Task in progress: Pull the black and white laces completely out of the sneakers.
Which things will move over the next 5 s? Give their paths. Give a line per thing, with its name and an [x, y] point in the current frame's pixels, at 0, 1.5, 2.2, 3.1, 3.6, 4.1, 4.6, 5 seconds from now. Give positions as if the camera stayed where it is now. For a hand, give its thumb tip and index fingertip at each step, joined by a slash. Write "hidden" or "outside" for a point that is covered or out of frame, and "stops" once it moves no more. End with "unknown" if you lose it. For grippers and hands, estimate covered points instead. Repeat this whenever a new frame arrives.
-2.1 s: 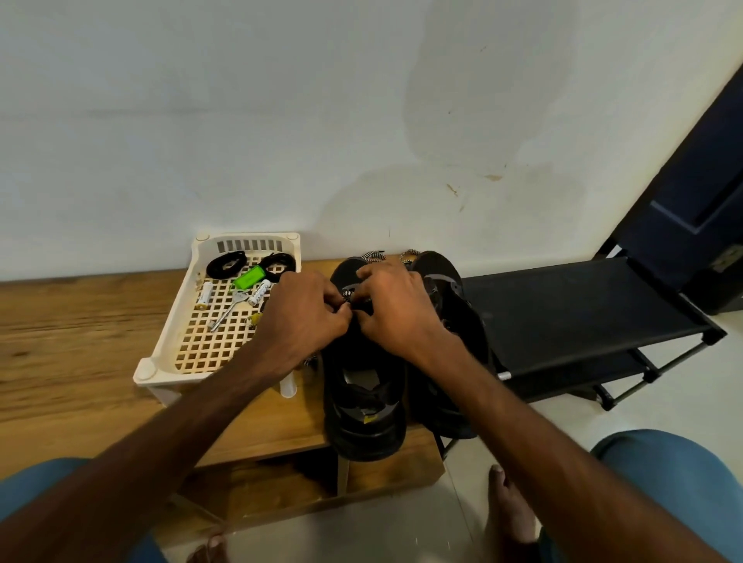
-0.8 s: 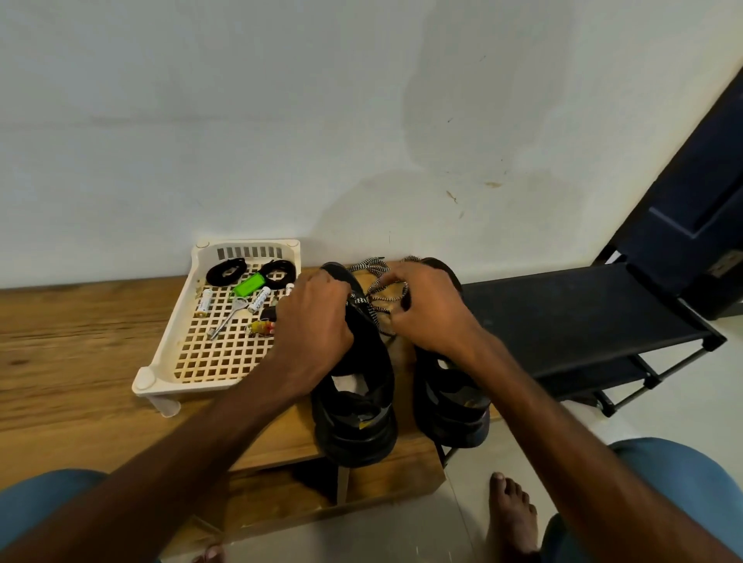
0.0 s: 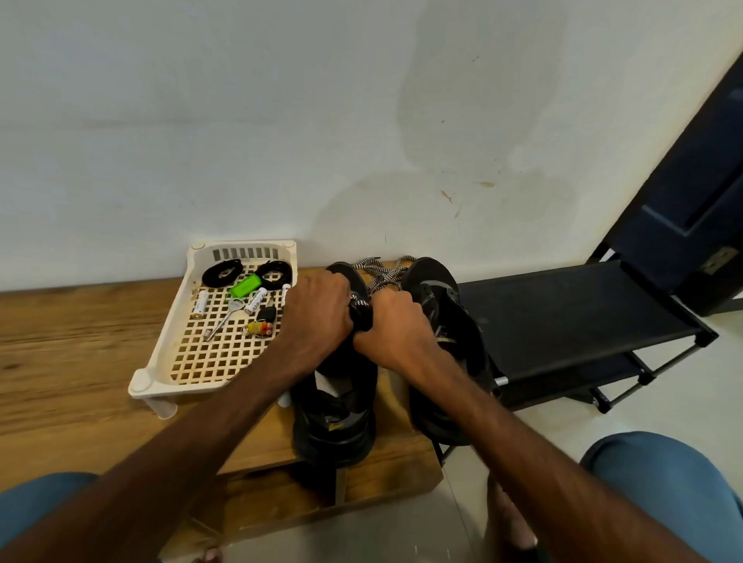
black sneaker: [338, 371] [361, 377] [361, 380] stops
black and white striped shoelace: [360, 298] [367, 310] [342, 305] [363, 315] [349, 308] [383, 310] [375, 310] [383, 310]
left hand: [343, 303]/[342, 300] [363, 306]/[353, 279] [333, 278]/[321, 263] [353, 320]/[346, 313] [339, 297]/[329, 272] [380, 315]/[380, 310] [375, 318]/[371, 309] [382, 319]/[383, 314]
right hand: [359, 335]/[374, 327] [386, 333]/[406, 327] [384, 332]/[403, 332] [384, 327]/[391, 315] [393, 326]/[398, 319] [394, 324]/[398, 315] stops

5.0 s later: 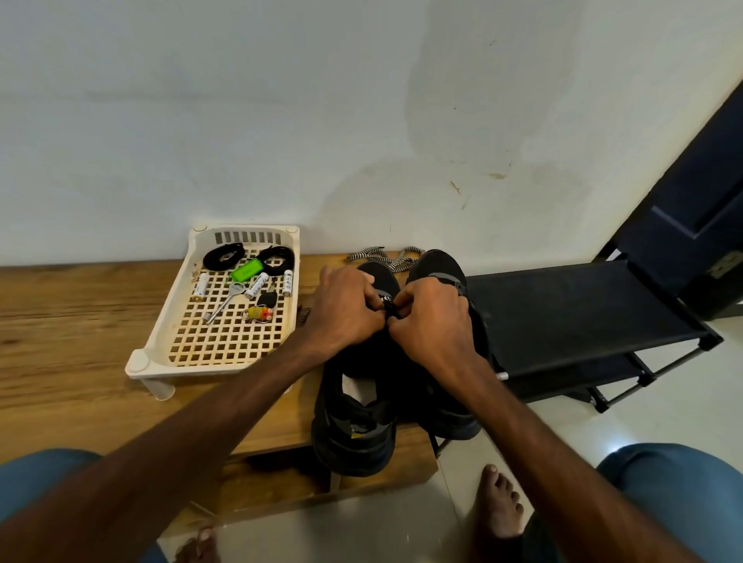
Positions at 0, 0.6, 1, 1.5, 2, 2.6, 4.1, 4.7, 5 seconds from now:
black sneaker: [358, 373] [357, 372] [357, 372] [358, 369] [359, 371] [369, 374] [372, 372] stops
black and white striped shoelace: [385, 301] [381, 304] [382, 300] [325, 305] [361, 296] [366, 297] [359, 302] [379, 297] [359, 305]
left hand: [384, 309]/[385, 305] [383, 314]/[376, 312] [381, 317]/[371, 307] [323, 229]/[322, 228] [359, 306]/[364, 299] [369, 322]/[362, 290] [361, 317]/[362, 305] stops
right hand: [391, 314]/[398, 301] [393, 316]/[391, 305] [396, 315]/[393, 305] [384, 313]/[390, 304] [375, 302]/[371, 291] [379, 298]/[371, 305] [369, 308]/[363, 303] [375, 294]/[380, 255] [364, 306]/[363, 301]

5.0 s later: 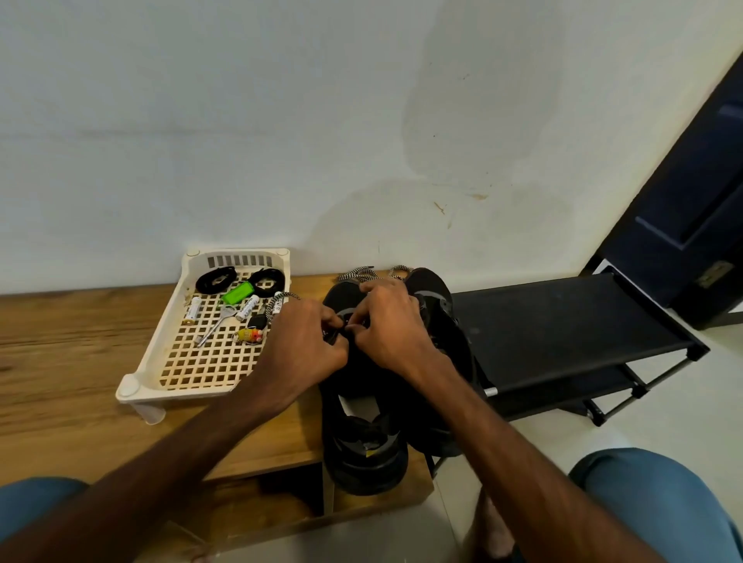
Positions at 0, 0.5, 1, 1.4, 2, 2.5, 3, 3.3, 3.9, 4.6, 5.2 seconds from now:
black and white striped shoelace: [346, 325] [370, 311] [343, 323] [362, 316] [370, 305] [354, 318] [320, 303] [347, 314] [298, 310] [269, 307] [328, 301]
left hand: [342, 338]/[346, 321] [348, 336]/[341, 318] [344, 336]/[346, 319] [346, 334]/[342, 315] [333, 310]/[336, 303] [336, 312]/[334, 318] [304, 289]/[302, 276] [339, 311]/[338, 310] [276, 257]/[286, 264] [340, 314]/[339, 312] [320, 285]/[319, 289]
right hand: [350, 326]/[350, 321] [386, 300]/[389, 280] [349, 331]/[346, 314] [370, 319]/[366, 308] [404, 305]/[388, 276] [369, 324]/[377, 322] [377, 320]/[388, 321] [354, 307]/[368, 323] [350, 328]/[368, 327] stops

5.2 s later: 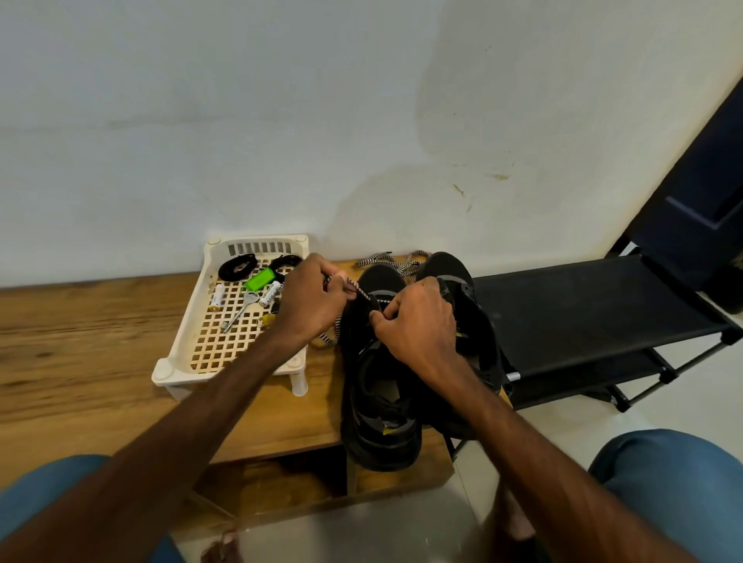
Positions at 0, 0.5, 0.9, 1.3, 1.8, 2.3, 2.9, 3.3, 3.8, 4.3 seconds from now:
black and white striped shoelace: [348, 287] [283, 291] [329, 306] [284, 297] [287, 295] [318, 310] [325, 331] [346, 236] [382, 184] [381, 251]
left hand: [341, 271]/[339, 275] [368, 305]/[366, 297] [330, 263]/[330, 265] [370, 302]/[368, 278] [361, 293]/[360, 298] [332, 249]/[341, 256] [319, 319]/[316, 298] [333, 240]/[340, 236] [353, 211]/[373, 186] [382, 269]/[381, 258]
right hand: [373, 310]/[390, 317] [368, 311]/[386, 317] [366, 311]/[388, 313] [366, 309]/[385, 312] [382, 301]/[399, 313] [400, 306]/[406, 311] [390, 304]/[403, 309] [391, 306]/[406, 309] [387, 306]/[400, 302] [440, 272]/[455, 253]

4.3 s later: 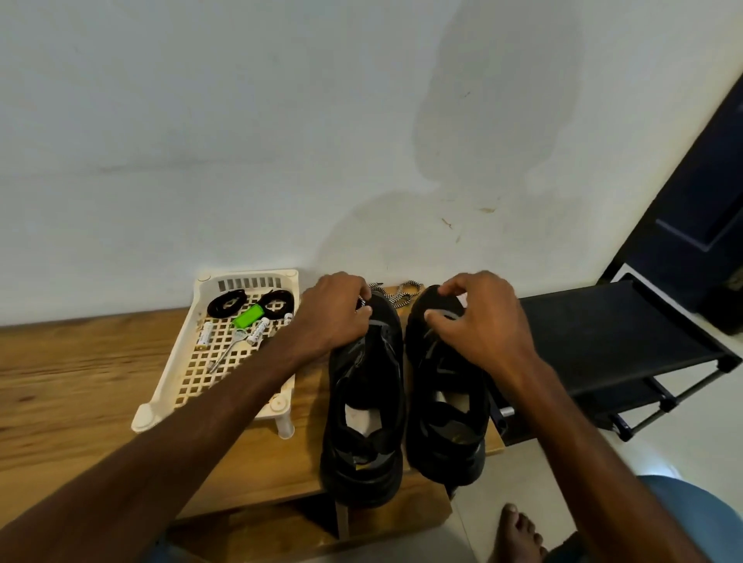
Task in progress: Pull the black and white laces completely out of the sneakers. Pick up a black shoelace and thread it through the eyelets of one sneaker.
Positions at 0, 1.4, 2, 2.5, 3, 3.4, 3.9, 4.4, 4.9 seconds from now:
black sneaker: [365, 398] [351, 410] [351, 408] [353, 397] [369, 442] stops
black sneaker: [446, 389] [446, 389] [446, 389] [446, 389] [434, 378] [445, 402] [447, 408] stops
black shoelace: [276, 303] [281, 302] [286, 301] [341, 283] [384, 322] [393, 340] [426, 328] [392, 297] [423, 311]
left hand: [369, 306]/[369, 293] [276, 291]/[268, 285] [272, 296]/[265, 282] [337, 278]/[333, 278] [385, 321]/[379, 324] [393, 333]/[388, 338] [431, 336]/[431, 322] [362, 283]/[380, 278] [298, 265]/[314, 274]
right hand: [426, 309]/[441, 289] [309, 327]/[303, 323] [316, 325]/[308, 323] [388, 311]/[386, 309] [451, 376]/[429, 354] [456, 405]/[434, 371] [432, 328]/[434, 319] [432, 309]/[428, 307] [549, 236]/[542, 269]

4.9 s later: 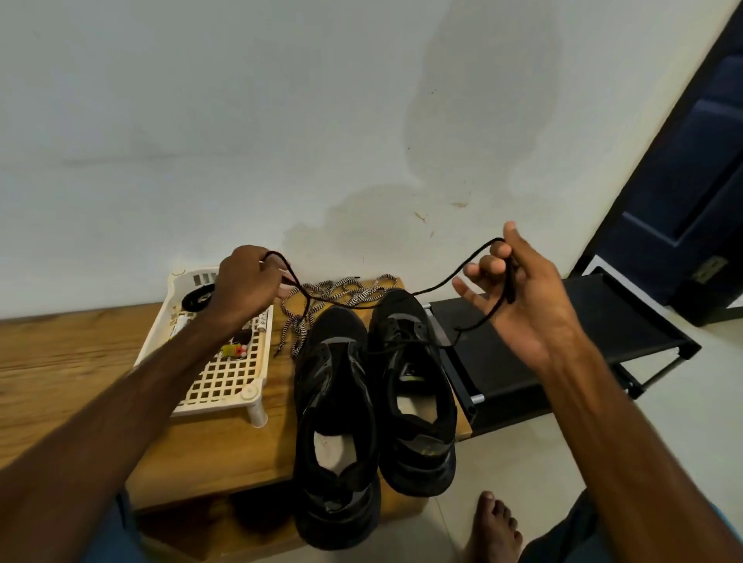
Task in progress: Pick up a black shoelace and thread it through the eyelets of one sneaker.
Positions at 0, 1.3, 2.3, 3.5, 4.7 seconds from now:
black shoelace: [389, 300] [367, 307] [408, 325] [416, 265] [404, 298]
left hand: [270, 257]/[287, 267] [371, 281]/[379, 296] [353, 266]/[358, 295] [379, 265]/[389, 277] [398, 296]/[401, 297]
right hand: [504, 226]/[497, 257] [404, 310]/[397, 318] [447, 282]/[447, 309] [451, 253]/[439, 273] [414, 299]/[411, 301]

